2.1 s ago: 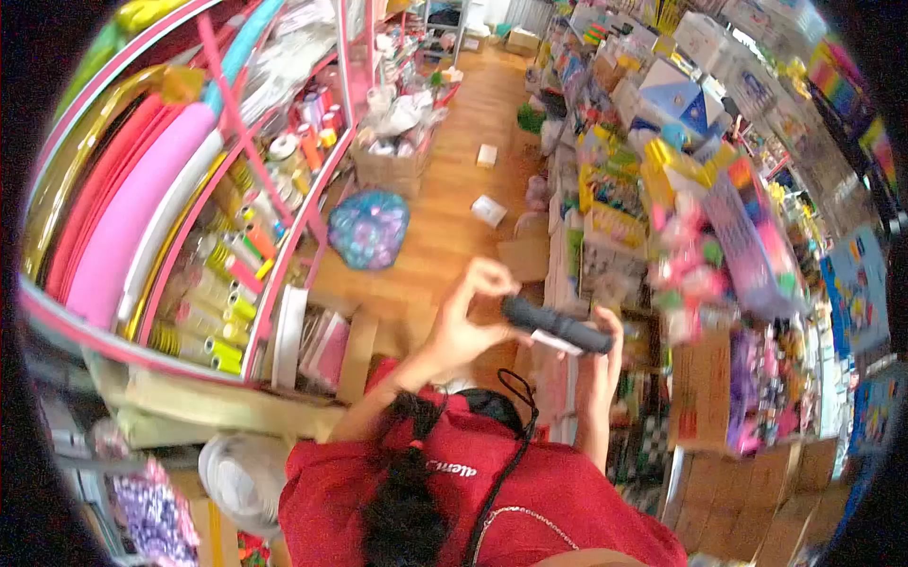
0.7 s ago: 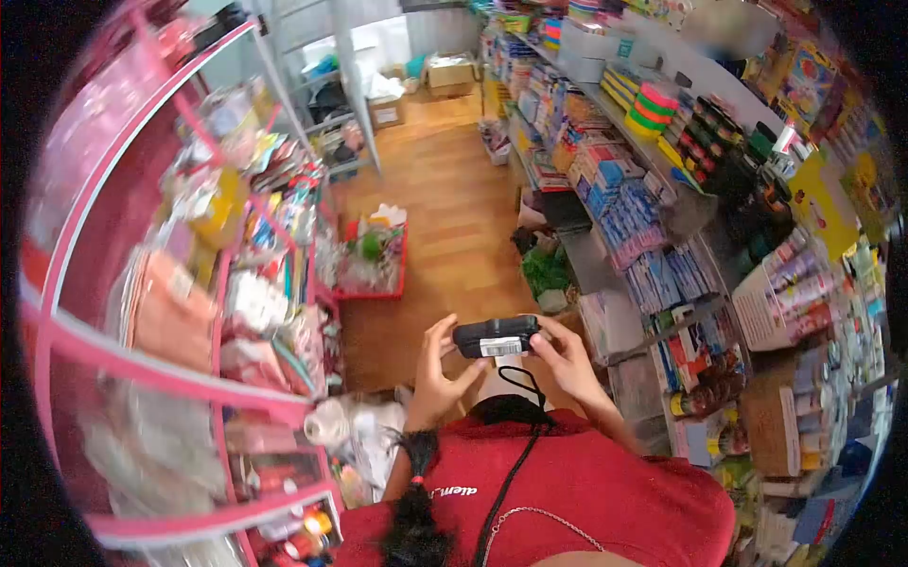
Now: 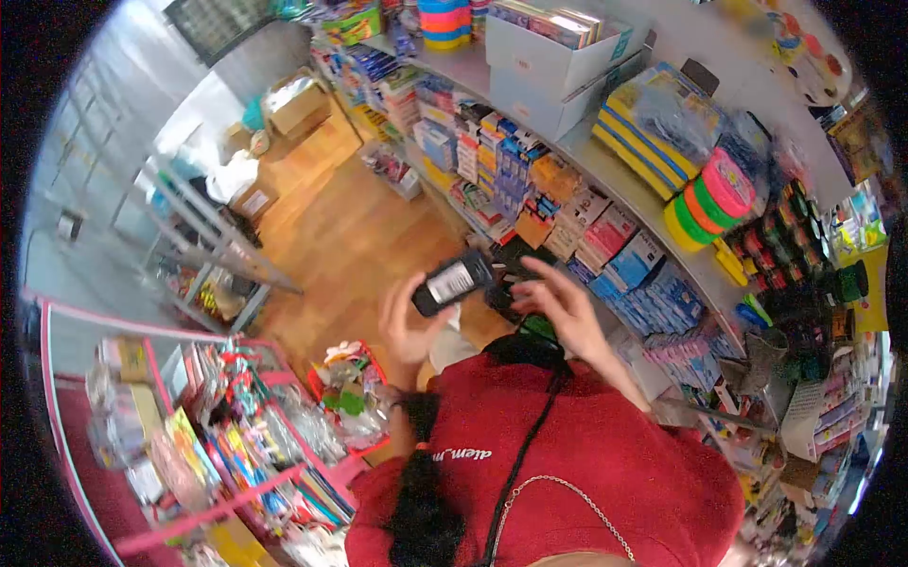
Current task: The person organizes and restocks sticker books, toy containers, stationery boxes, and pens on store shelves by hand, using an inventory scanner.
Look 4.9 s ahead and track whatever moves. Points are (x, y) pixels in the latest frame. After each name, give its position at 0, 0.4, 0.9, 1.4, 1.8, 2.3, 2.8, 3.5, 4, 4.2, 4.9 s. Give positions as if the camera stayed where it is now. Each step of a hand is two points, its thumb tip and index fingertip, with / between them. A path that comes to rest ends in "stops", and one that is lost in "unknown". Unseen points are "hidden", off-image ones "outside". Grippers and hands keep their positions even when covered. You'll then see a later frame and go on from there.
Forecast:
black handheld scanner: (453, 282) (447, 60) (458, 59) stops
light blue wrapped plastic case: (672, 120) (672, 120) (672, 122) (775, 244) (647, 219) (628, 195) (628, 198) (618, 180) (625, 186) (664, 237) (667, 71)
stack of yellow crayon boxes with chick picture: (653, 135) (653, 135) (653, 135) (653, 135) (670, 119) (671, 118) (669, 118) (664, 111) (663, 112) (670, 103) (656, 101)
left hand: (450, 309)/(419, 277) (442, 73)/(427, 52) (444, 32)/(439, 26) (606, 140)/(601, 107) (625, 114)/(604, 112) (621, 117)/(611, 115) (605, 122)/(603, 120) (587, 145)/(588, 120) (580, 144)/(588, 120) (594, 147)/(610, 126) (623, 148)/(641, 122)
right hand: (537, 287)/(525, 261) (614, 154)/(608, 147) (667, 138)/(692, 95) (749, 242)/(777, 237) (661, 220)/(660, 217) (645, 197)/(648, 193) (649, 201)/(650, 195) (637, 190)/(649, 187) (645, 194)/(646, 191) (669, 255)/(673, 247) (662, 96)/(677, 73)

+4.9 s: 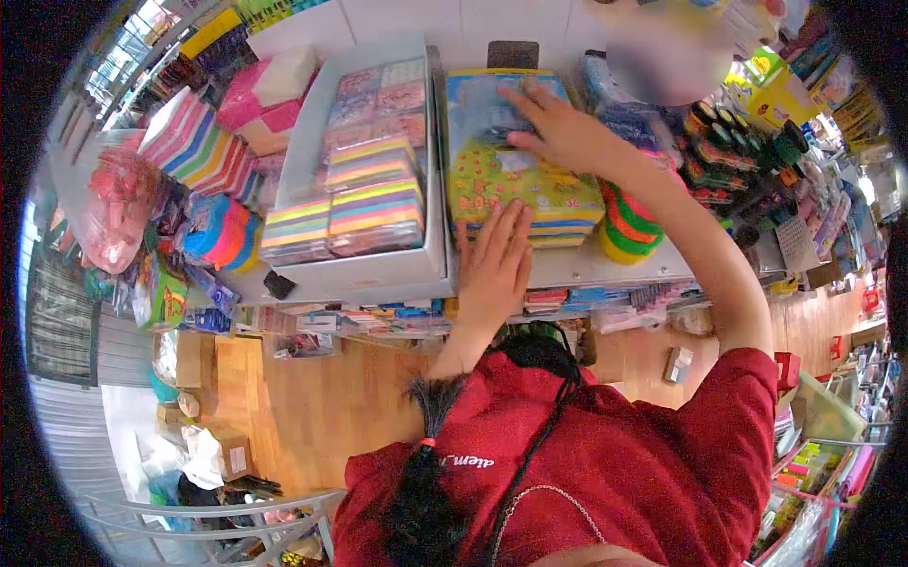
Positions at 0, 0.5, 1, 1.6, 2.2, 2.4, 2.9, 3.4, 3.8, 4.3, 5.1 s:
light blue wrapped plastic case: (505, 111) (470, 83) (477, 87) stops
stack of yellow crayon boxes with chick picture: (519, 163) (519, 166) (540, 166) stops
light blue wrapped plastic case: (607, 78) (607, 78) (606, 82) (609, 95) (489, 67) (480, 68) (481, 69) (479, 62) (469, 78) (475, 76) (486, 72)
pink wrapped plastic case: (667, 68) (667, 68) (667, 68) (658, 80) (641, 78) (644, 75) (640, 73) (536, 43) (469, 47) (487, 48) (519, 52)
left hand: (527, 251)/(526, 209) (519, 256)/(526, 211) (537, 257)/(554, 236) (634, 120)/(634, 73) (522, 88)/(524, 70) (504, 87)/(502, 67) (509, 86)/(492, 54) (507, 132)/(485, 87) (508, 108)/(490, 66) (564, 73)/(559, 41) (661, 97)/(682, 78)
right hand: (512, 139)/(506, 91) (482, 106)/(473, 65) (597, 107)/(621, 85) (656, 124)/(644, 100) (640, 98)/(645, 58) (642, 123)/(636, 80) (672, 100)/(651, 70) (557, 59)/(541, 26) (506, 69)/(484, 41) (687, 181)/(677, 153) (765, 221)/(760, 205)

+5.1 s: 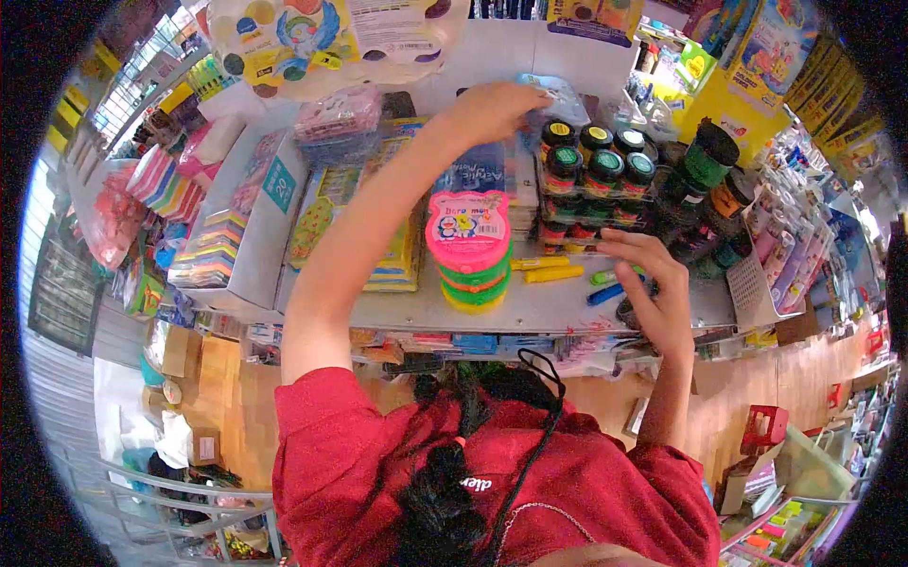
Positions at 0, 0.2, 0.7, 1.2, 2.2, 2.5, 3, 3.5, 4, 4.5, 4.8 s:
light blue wrapped plastic case: (553, 102) (534, 90) (352, 193) (319, 195) (319, 106) (325, 108) (332, 112) stops
light blue wrapped plastic case: hidden hidden (531, 119) (531, 119) (531, 119) (531, 119) (550, 115) (541, 113) (456, 118) (291, 128) (309, 92)
left hand: (518, 127)/(549, 99) (502, 104)/(524, 76) (389, 263)/(378, 212) (355, 237)/(341, 195) (352, 117)/(341, 91) (359, 122)/(344, 82) (509, 157)/(551, 107) (506, 129)/(535, 107) (412, 157)/(436, 116) (290, 168)/(281, 138) (317, 110)/(312, 93)
right hand: (620, 265)/(606, 244) (615, 250)/(600, 228) (440, 247)/(429, 182) (370, 229)/(359, 181) (417, 123)/(403, 103) (557, 132)/(548, 104) (596, 282)/(585, 269) (574, 294)/(565, 280) (550, 285)/(539, 274) (515, 253)/(502, 249) (525, 263)/(511, 261)

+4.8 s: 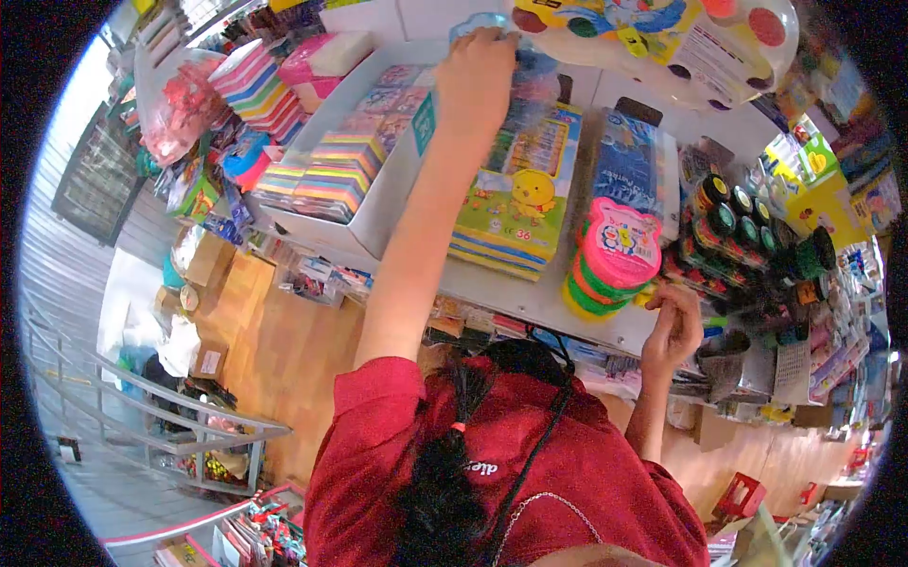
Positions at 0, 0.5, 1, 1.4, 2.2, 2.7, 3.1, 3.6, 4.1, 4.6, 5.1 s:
light blue wrapped plastic case: (494, 40) (509, 57) hidden hidden hidden (503, 44) stops
pink bear-shaped clay container: (623, 241) (623, 241) (623, 241) (623, 241) (623, 241) (623, 241) (624, 247) (629, 249) (510, 168) (475, 154) (463, 144)
green bear-shaped clay container: (607, 279) (607, 279) (607, 279) (607, 279) (607, 279) (607, 279) (608, 283) (613, 287) (612, 251) stops
left hand: (507, 63)/(506, 43) (544, 63)/(527, 40) (715, 226)/(705, 172) (715, 248)/(709, 181) (698, 255)/(704, 188) (601, 277)/(606, 222) (592, 259)/(607, 226) (621, 290)/(602, 227) (517, 207)/(476, 153) (473, 186)/(467, 151) (475, 177)/(464, 142)
right hand: (670, 297)/(661, 292) (691, 321)/(691, 312) (724, 250)/(765, 209) (723, 256)/(752, 220) (722, 256)/(763, 221) (595, 314)/(664, 267) (572, 296)/(657, 260) (574, 289)/(658, 261) (573, 287)/(648, 262) (589, 292)/(639, 261) (616, 293)/(629, 262)

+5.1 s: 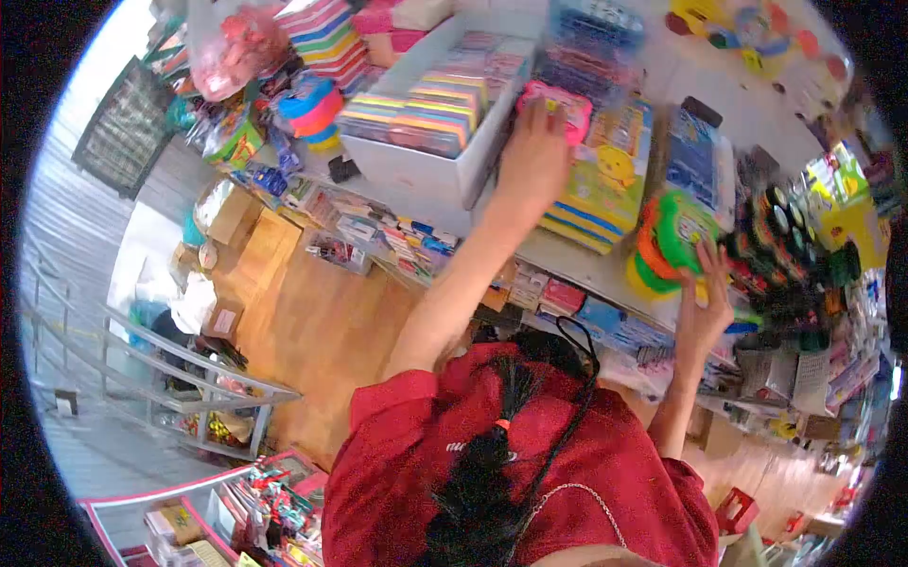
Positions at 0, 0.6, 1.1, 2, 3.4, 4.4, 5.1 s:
black handheld scanner: (343, 170) (343, 170) (343, 170) (343, 170) (230, 151) (230, 128) (230, 128)
pink bear-shaped clay container: (555, 111) (521, 113) (554, 131) hidden hidden (284, 192) (303, 144)
green bear-shaped clay container: (687, 231) (558, 106) (551, 99) (538, 93) hidden (288, 192) (296, 150)
orange bear-shaped clay container: (658, 248) (658, 248) (670, 230) (657, 241) stops
left hand: (565, 143)/(558, 108) (538, 185)/(535, 127) (550, 146)/(553, 106) (565, 142)/(553, 108) (234, 160)/(225, 147) (227, 139)/(231, 131) (285, 158)/(284, 151)
right hand: (685, 270)/(700, 242) (558, 140)/(566, 108) (669, 230)/(680, 199) (654, 215)/(680, 181) (612, 181)/(628, 142) (320, 217)/(338, 191) (339, 180)/(339, 148)

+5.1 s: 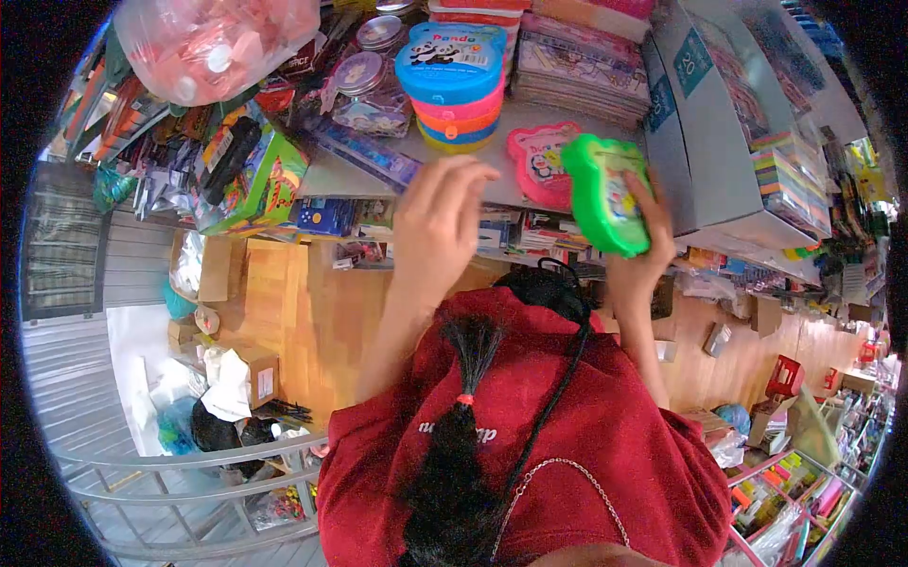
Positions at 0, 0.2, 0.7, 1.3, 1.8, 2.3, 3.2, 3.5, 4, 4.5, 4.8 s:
pink bear-shaped clay container: (545, 162) (554, 159) (537, 132) (533, 146) (530, 156) stops
green bear-shaped clay container: (609, 193) (642, 203) (628, 175) (535, 126) (513, 117) (500, 114) (519, 139) stops
orange bear-shaped clay container: (817, 236) (817, 236) (817, 236) (817, 236) (817, 236) (810, 238) (601, 131) (550, 109) (555, 109) stops
left hand: (486, 189)/(487, 177) (549, 199)/(566, 173) (522, 169)/(537, 141) (545, 174)/(548, 141) (541, 170)/(551, 133) (546, 161)/(550, 132) (523, 180)/(528, 133) (522, 176)/(517, 135) (552, 160)/(574, 119) (557, 154)/(570, 120) (559, 154)/(573, 120)
right hand: (600, 214)/(625, 171) (622, 220)/(661, 183) (603, 202)/(641, 159) (536, 179)/(568, 106) (791, 354)/(788, 332) (807, 245)/(814, 222) (635, 189)/(634, 139) (557, 154)/(549, 118) (728, 332)/(742, 321) (798, 250)/(816, 228) (815, 265)/(823, 255)

